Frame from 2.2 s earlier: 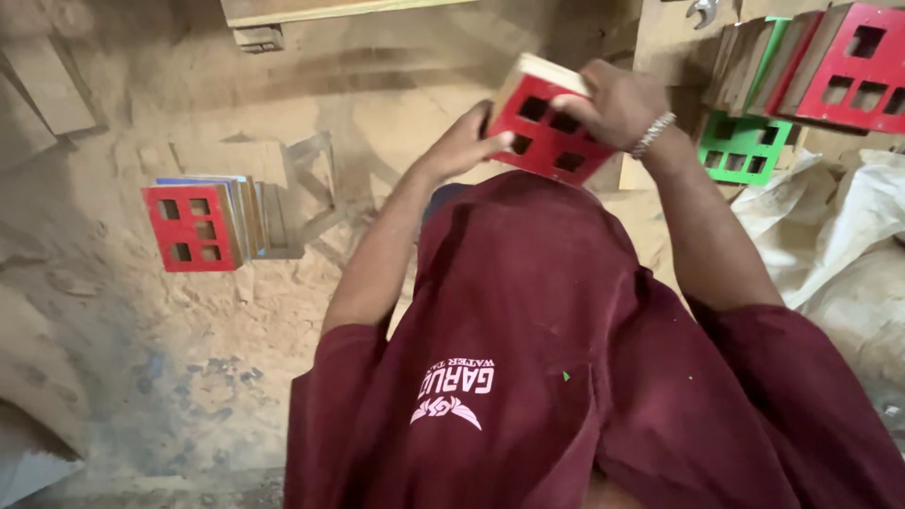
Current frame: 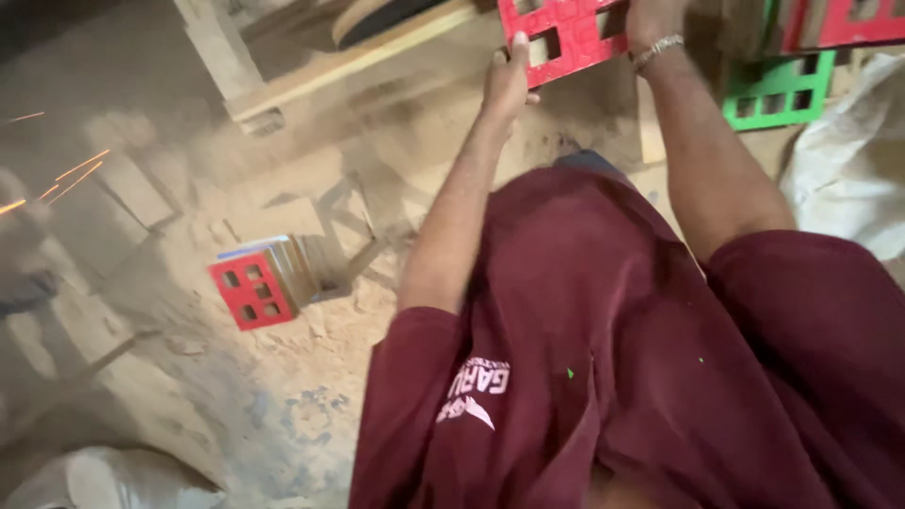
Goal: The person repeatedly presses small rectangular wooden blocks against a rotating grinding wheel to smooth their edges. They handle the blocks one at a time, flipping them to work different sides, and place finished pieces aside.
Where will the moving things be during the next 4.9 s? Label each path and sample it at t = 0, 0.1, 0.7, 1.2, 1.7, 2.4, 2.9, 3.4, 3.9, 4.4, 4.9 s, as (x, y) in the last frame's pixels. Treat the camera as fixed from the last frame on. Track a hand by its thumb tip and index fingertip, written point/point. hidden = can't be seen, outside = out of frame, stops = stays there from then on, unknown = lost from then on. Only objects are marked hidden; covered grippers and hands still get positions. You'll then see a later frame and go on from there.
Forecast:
red wooden block with square holes: (571, 25) (583, 55) (402, 72) (480, 30) (517, 117) (414, 75) (411, 73) (473, 42) (526, 31) (562, 140) (680, 158)
left hand: (519, 45)/(527, 56) (528, 88)/(523, 74) (377, 98)/(389, 102) (441, 51)/(458, 74) (490, 125)/(466, 85) (394, 84)/(412, 85) (398, 86)/(414, 95) (450, 59)/(461, 71) (500, 36)/(505, 48) (509, 170)/(503, 118) (583, 158)/(592, 117)

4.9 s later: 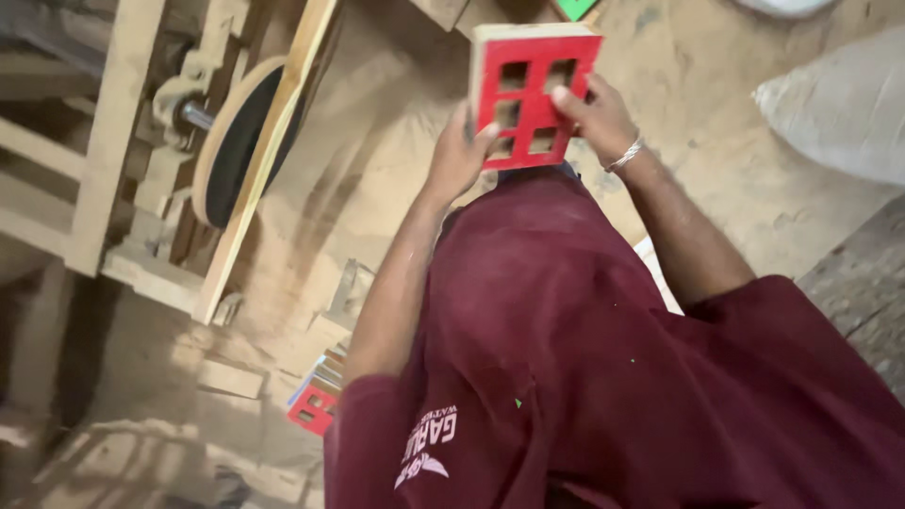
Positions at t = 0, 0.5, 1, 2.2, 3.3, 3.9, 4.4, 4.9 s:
red wooden block with square holes: (532, 96) (645, 4) outside stops
red wooden block with square holes: (314, 409) (314, 409) (314, 409) (322, 327) (269, 129) (287, 109) outside (289, 106)
left hand: (495, 133)/(479, 96) (452, 202)/(450, 196) (442, 259)/(433, 259) (342, 295)/(352, 291) (286, 150)/(303, 152) (304, 137)/(326, 142) (329, 34)/(347, 45) (329, 146)/(319, 135)
right hand: (560, 94)/(560, 83) (655, 30)/(634, 36) (619, 6)/outside (479, 131)/(464, 113) (307, 53)/(324, 78) (326, 32)/(359, 59) outside (347, 31)/(342, 33)

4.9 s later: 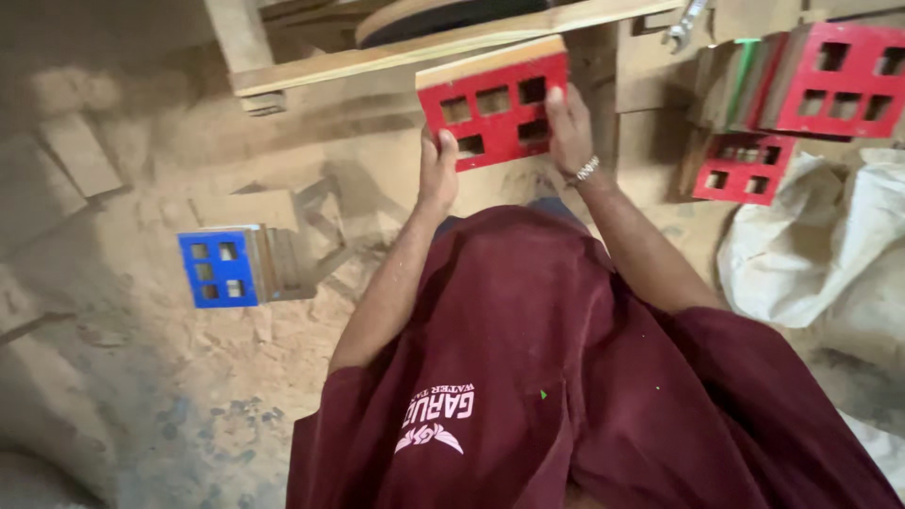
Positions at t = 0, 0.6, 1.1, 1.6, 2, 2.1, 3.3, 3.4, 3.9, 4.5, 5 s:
red wooden block with square holes: (495, 106) (430, 73) (559, 57) (529, 158) (478, 92) (463, 83) (573, 82) (584, 84) (478, 115) (435, 84) (504, 70)
left hand: (445, 129)/(441, 109) (388, 85)/(405, 106) (508, 54)/(513, 79) (499, 163)/(489, 134) (439, 99)/(453, 99) (427, 89)/(442, 101) (533, 77)/(530, 91) (544, 82)/(540, 95) (443, 120)/(449, 119) (404, 90)/(414, 104) (470, 74)/(471, 87)
right hand: (555, 88)/(543, 80) (487, 45)/(489, 82) (615, 29)/(608, 55) (545, 122)/(572, 91) (518, 72)/(503, 87) (503, 60)/(495, 81) (619, 51)/(612, 79) (626, 56)/(617, 74) (524, 88)/(515, 106) (476, 56)/(484, 93) (550, 46)/(546, 79)

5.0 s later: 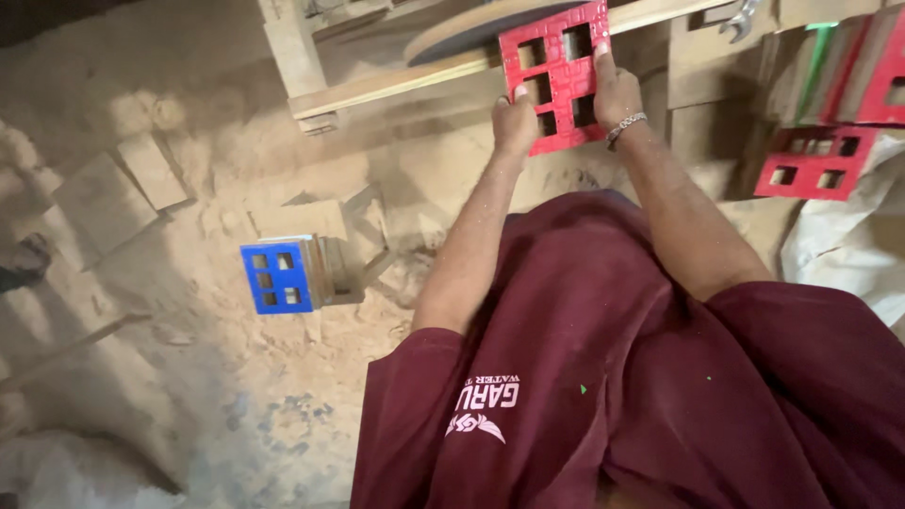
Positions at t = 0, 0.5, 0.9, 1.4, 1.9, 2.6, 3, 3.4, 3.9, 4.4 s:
red wooden block with square holes: (557, 79) (584, 151) (525, 130) (483, 99) (517, 96) (625, 80) (548, 114) (470, 82) (536, 52) (557, 128)
left hand: (520, 84)/(521, 97) (541, 157)/(512, 118) (480, 154)/(485, 144) (439, 113)/(447, 121) (471, 111)/(479, 124) (579, 97)/(575, 94) (500, 147)/(494, 124) (425, 97)/(442, 105) (485, 71)/(503, 93) (511, 139)/(470, 104)
right hand: (604, 48)/(600, 81) (598, 131)/(630, 117) (572, 110)/(560, 112) (532, 74)/(527, 95) (571, 64)/(562, 106) (699, 51)/(676, 75) (610, 96)/(594, 87) (523, 52)/(518, 83) (598, 25)/(587, 68) (571, 114)/(612, 101)

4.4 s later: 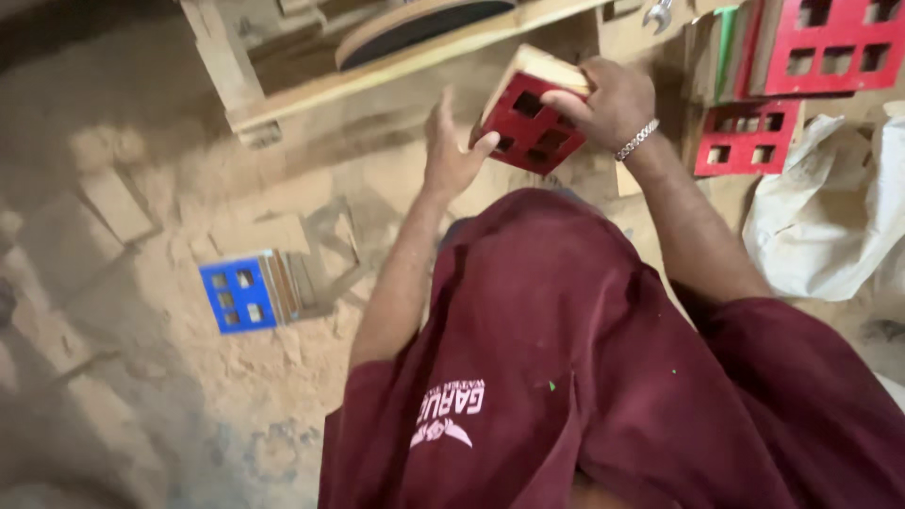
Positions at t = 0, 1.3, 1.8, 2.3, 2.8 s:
red wooden block with square holes: (534, 113) (491, 76) (551, 68) (538, 119) (443, 93)
left hand: (489, 128)/(446, 94) (456, 83)/(464, 97) (515, 77)/(508, 91) (500, 145)/(485, 113) (411, 97)/(413, 108)
right hand: (547, 98)/(587, 83) (525, 44)/(525, 80) (589, 40)/(585, 80) (582, 105)/(577, 86) (472, 65)/(476, 88)

